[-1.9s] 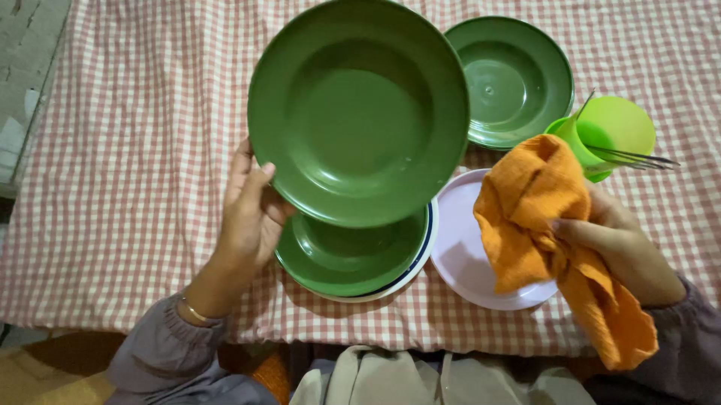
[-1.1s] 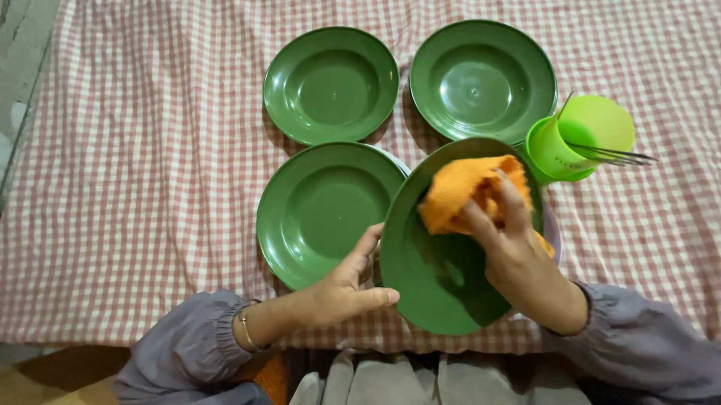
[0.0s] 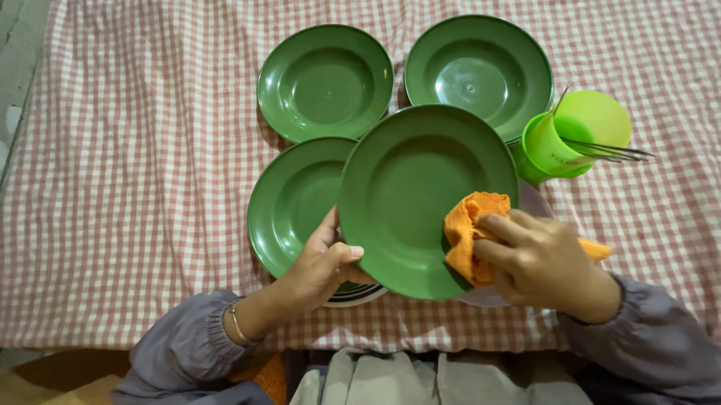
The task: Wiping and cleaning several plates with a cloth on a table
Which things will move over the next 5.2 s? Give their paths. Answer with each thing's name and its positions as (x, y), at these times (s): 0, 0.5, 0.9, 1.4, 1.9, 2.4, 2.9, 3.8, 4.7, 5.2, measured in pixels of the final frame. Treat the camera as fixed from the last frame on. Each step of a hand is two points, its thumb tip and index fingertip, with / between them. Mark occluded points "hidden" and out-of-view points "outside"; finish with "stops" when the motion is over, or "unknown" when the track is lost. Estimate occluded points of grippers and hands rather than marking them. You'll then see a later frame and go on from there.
green plastic plate: (428, 202) (427, 189) (415, 188) (420, 181) (415, 185) (426, 200) (442, 218) (454, 232) (440, 221) (449, 226)
orange cloth: (479, 234) (443, 245) (469, 207) (450, 229) (493, 187) (440, 233) (507, 176) (505, 168) (449, 166) (397, 207)
left hand: (360, 248)/(362, 200) (365, 257)/(352, 195) (361, 249)/(350, 191) (361, 251)/(349, 193) (360, 250)/(350, 193) (364, 257)/(356, 197) (366, 271)/(350, 211) (367, 279)/(355, 214) (360, 267)/(365, 205) (364, 270)/(375, 208)
right hand: (495, 249)/(481, 253) (444, 299)/(447, 272) (455, 231)/(465, 236) (439, 274)/(427, 262) (480, 219)/(468, 200) (444, 274)/(418, 262) (483, 205)/(472, 186) (455, 193)/(445, 160) (415, 227)/(401, 165) (396, 275)/(362, 230)

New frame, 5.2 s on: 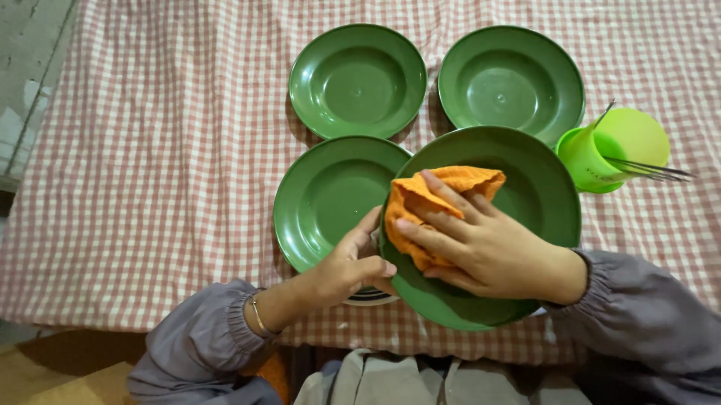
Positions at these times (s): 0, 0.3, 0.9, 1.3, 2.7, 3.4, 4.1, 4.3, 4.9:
green plastic plate: (481, 228) (476, 222) (465, 198) (454, 189) (485, 228) (470, 224) (480, 219) (473, 210) (464, 207)
orange cloth: (434, 205) (494, 172) (437, 243) (469, 249) (457, 178) (445, 200) (447, 199) (438, 191) (467, 256)
left hand: (393, 266)/(405, 205) (394, 264)/(405, 205) (394, 259)/(396, 208) (386, 239)/(385, 191) (396, 271)/(400, 210) (398, 264)/(397, 205) (410, 270)/(424, 230) (401, 256)/(414, 211) (382, 227)/(397, 201)
right hand: (426, 272)/(398, 224) (459, 236)/(468, 168) (460, 306)/(398, 261) (484, 297)/(437, 264) (438, 221)/(411, 190) (432, 237)/(406, 207) (433, 243)/(415, 196) (428, 237)/(401, 188) (502, 297)/(430, 293)

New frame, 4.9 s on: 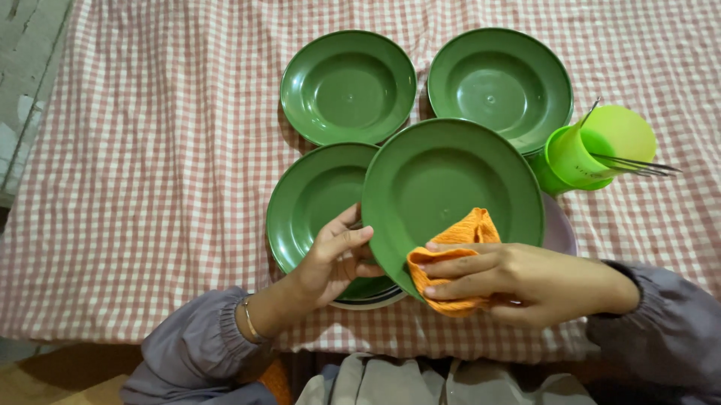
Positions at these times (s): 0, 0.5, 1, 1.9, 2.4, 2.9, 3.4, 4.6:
green plastic plate: (453, 210) (469, 234) (454, 221) (495, 130) (421, 179) (409, 170) (386, 148) (437, 220)
orange cloth: (456, 259) (526, 184) (525, 191) (618, 231) (529, 198) (511, 130) (485, 162) (484, 166)
left hand: (373, 233)/(387, 206) (381, 258)/(402, 230) (377, 252)/(391, 221) (357, 231)/(326, 161) (333, 201)/(334, 168) (328, 210)/(319, 181) (311, 195)/(305, 161) (359, 233)/(367, 199)
right hand: (493, 298)/(421, 297) (514, 232)/(481, 196) (501, 240)/(476, 190) (600, 194)/(634, 144) (502, 165)/(515, 145) (492, 157)/(485, 130) (473, 194)/(475, 149) (452, 212)/(441, 171)

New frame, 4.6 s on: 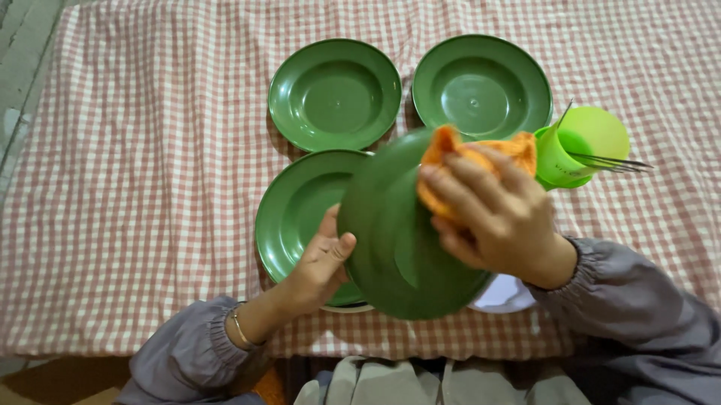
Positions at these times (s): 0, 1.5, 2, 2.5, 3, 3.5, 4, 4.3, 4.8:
green plastic plate: (426, 223) (428, 226) (432, 236) (422, 249) (419, 222) (396, 175) (412, 198) (357, 151) (317, 68)
orange cloth: (467, 169) (466, 174) (431, 198) (458, 179) (424, 209) (481, 193) (473, 208) (511, 222) (484, 233)
left hand: (349, 238)/(357, 204) (352, 232)/(364, 200) (361, 246)/(365, 205) (355, 236)/(357, 204) (336, 227)/(338, 202) (310, 213)/(308, 178) (329, 237)/(328, 203) (290, 236)/(269, 190) (287, 140)/(331, 139)
right hand: (439, 214)/(426, 174) (408, 207)/(415, 164) (378, 262)/(364, 237) (446, 204)/(443, 165) (374, 272)/(356, 254) (450, 234)/(435, 213) (429, 250)/(401, 244) (478, 255)/(460, 240) (504, 249)/(477, 227)

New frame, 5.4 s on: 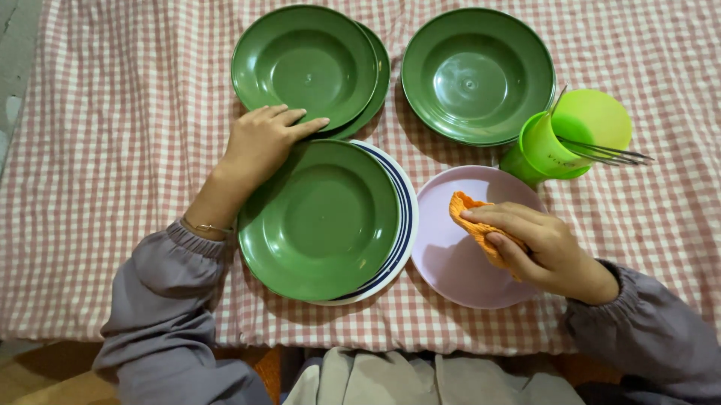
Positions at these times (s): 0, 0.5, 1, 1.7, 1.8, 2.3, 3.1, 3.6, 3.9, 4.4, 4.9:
green plastic plate: (305, 70) (317, 86) stops
green plastic plate: (319, 220) (319, 220) (319, 220) (296, 230) (297, 230) (295, 229) (388, 189) (410, 201) (407, 195) (411, 210) (402, 200)
orange cloth: (475, 223) (474, 219) (505, 227) (522, 237) (523, 238) (523, 240) (458, 197) (408, 171) (397, 219) (431, 170) (431, 222)
left hand: (297, 130)/(324, 120) (318, 149)/(326, 125) (276, 167)/(268, 164) (258, 190)/(249, 174) (261, 189)/(250, 176) (260, 190)/(245, 160) (322, 192)/(327, 166) (341, 232)/(344, 189) (338, 231)/(332, 185) (343, 234)/(342, 186) (330, 224)/(333, 192)
right hand: (492, 238)/(466, 214) (458, 240)/(452, 218) (479, 253)/(484, 234) (502, 251)/(521, 242) (505, 252)/(522, 240) (493, 236)/(504, 247) (462, 204)/(459, 126) (389, 234)/(385, 174) (406, 267)/(374, 248) (430, 212)/(404, 196) (437, 270)/(416, 264)

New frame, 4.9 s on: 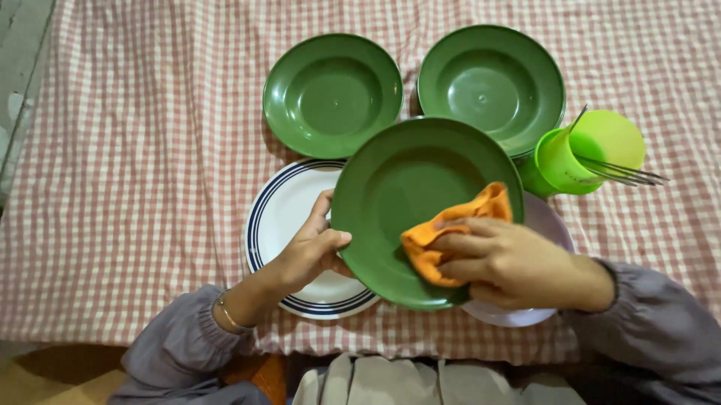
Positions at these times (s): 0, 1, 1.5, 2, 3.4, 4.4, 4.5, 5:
green plastic plate: (428, 213) (429, 204) (434, 207) (437, 204) (440, 232) (455, 261) (458, 261) (457, 240)
orange cloth: (453, 234) (502, 215) (450, 247) (458, 242) (489, 205) (456, 207) (435, 220) (465, 206)
left hand: (349, 233)/(351, 200) (350, 235)/(346, 200) (361, 239)/(357, 205) (363, 244)/(360, 204) (364, 262)/(369, 215) (377, 281)/(394, 233) (380, 283)/(396, 231) (372, 281)/(383, 231)
right hand: (459, 282)/(437, 275) (485, 255)/(476, 248) (455, 295)/(431, 275) (454, 284)/(430, 266) (470, 253)/(462, 229) (426, 265)/(422, 216) (421, 283)/(401, 233) (439, 253)/(438, 215)

